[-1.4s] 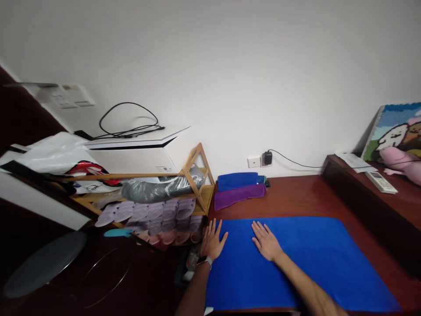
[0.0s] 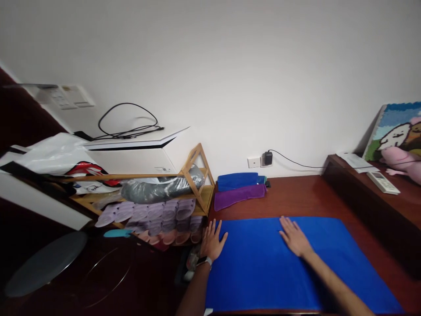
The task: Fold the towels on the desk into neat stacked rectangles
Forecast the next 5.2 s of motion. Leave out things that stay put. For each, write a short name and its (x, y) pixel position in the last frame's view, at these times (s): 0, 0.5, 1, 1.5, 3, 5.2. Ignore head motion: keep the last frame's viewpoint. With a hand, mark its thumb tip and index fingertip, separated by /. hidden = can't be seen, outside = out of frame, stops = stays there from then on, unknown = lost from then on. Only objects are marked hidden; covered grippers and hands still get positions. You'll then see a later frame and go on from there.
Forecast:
large blue towel: (293, 262) (293, 262) (293, 262) (293, 262) (293, 262) (280, 268)
left hand: (225, 232)/(220, 220) (225, 232)/(220, 220) (223, 237)/(222, 225) (231, 269)/(231, 251) (225, 236)/(224, 224) (356, 293)/(339, 289)
right hand: (280, 231)/(280, 219) (330, 228)/(330, 216) (268, 254)/(267, 235) (290, 266)/(290, 247) (329, 225)/(330, 214) (320, 209)/(316, 208)

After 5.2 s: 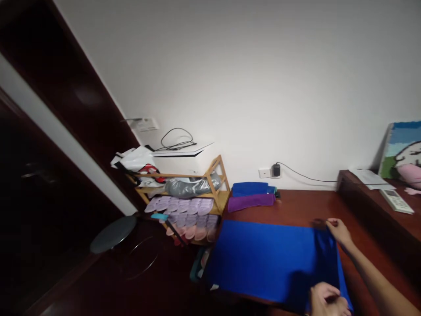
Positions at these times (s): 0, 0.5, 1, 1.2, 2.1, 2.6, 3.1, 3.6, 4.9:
large blue towel: (275, 262) (246, 264) (243, 260) (238, 261) (251, 278) (273, 284) (278, 294) (271, 270) (271, 259)
left hand: (339, 291)/(329, 291) (214, 279)/(218, 279) (208, 292)/(213, 287) (205, 287)/(208, 285) (204, 213)/(203, 211) (216, 238)/(215, 233) (226, 233)/(225, 231) (254, 231)/(256, 226) (253, 258)/(250, 244)
right hand: (324, 220)/(323, 220) (231, 218)/(229, 218) (225, 226)/(222, 226) (224, 223)/(224, 223) (302, 226)/(306, 228) (342, 269)/(346, 274) (334, 262)/(338, 267) (286, 239)/(287, 234) (291, 246)/(293, 233)

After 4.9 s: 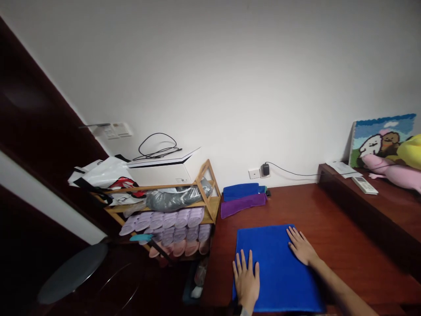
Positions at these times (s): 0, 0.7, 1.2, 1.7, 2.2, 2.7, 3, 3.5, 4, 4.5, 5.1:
left hand: (253, 263)/(248, 249) (254, 244)/(253, 232) (281, 234)/(280, 224) (248, 235)/(246, 225) (250, 234)/(246, 224) (275, 235)/(273, 225) (247, 235)/(243, 225) (247, 235)/(244, 224) (250, 234)/(246, 224) (268, 245)/(264, 233) (248, 246)/(243, 234)
right hand: (288, 242)/(287, 229) (286, 233)/(287, 223) (287, 233)/(288, 222) (287, 233)/(289, 223) (287, 234)/(288, 224) (287, 233)/(287, 223) (287, 233)/(288, 224) (287, 237)/(288, 226) (287, 236)/(289, 226) (288, 237)/(289, 226) (291, 246)/(291, 234)

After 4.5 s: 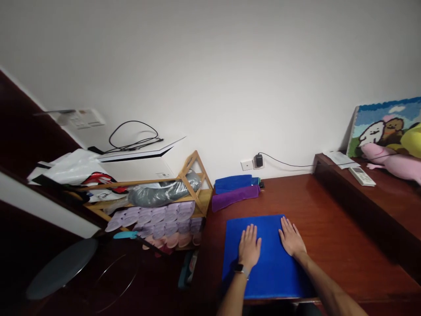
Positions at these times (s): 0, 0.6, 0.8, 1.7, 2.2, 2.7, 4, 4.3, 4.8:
left hand: (259, 239)/(256, 226) (238, 240)/(234, 229) (238, 240)/(234, 228) (236, 252)/(233, 238) (241, 249)/(237, 234) (255, 255)/(251, 239) (240, 265)/(236, 248) (233, 270)/(229, 252) (231, 270)/(227, 253)
right hand: (280, 230)/(282, 219) (282, 239)/(283, 227) (284, 244)/(285, 231) (283, 243)/(285, 231) (283, 243)/(283, 230) (285, 249)/(286, 236) (288, 265)/(290, 247) (289, 265)/(291, 249) (278, 221)/(279, 212)

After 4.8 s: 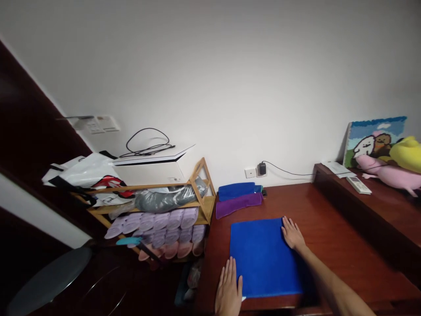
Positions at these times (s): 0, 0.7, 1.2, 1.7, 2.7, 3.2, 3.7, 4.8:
left hand: (239, 277)/(234, 260) (239, 268)/(238, 252) (280, 230)/(277, 219) (242, 235)/(238, 225) (280, 235)/(276, 224) (243, 235)/(239, 225) (257, 236)/(255, 223) (243, 250)/(242, 236)
right hand: (284, 228)/(284, 219) (282, 228)/(281, 219) (282, 228)/(280, 219) (283, 228)/(283, 218) (283, 230)/(283, 221) (283, 231)/(284, 222) (286, 240)/(287, 229) (290, 252)/(290, 239)

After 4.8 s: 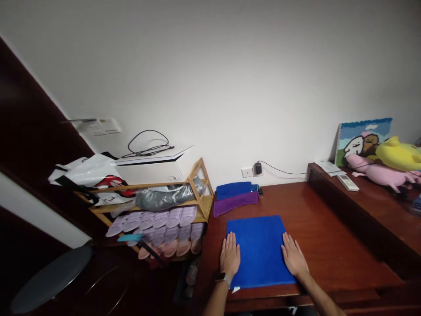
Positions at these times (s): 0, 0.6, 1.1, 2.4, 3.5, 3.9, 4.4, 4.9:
left hand: (238, 245)/(237, 232) (238, 256)/(235, 241) (235, 258)/(232, 243) (231, 264)/(229, 248) (233, 234)/(230, 225) (233, 234)/(230, 224) (270, 229)/(269, 219) (231, 233)/(229, 223)
right hand: (281, 246)/(282, 234) (282, 247)/(283, 236) (286, 264)/(286, 248) (275, 225)/(276, 217) (275, 225)/(277, 216) (275, 228)/(276, 219) stops

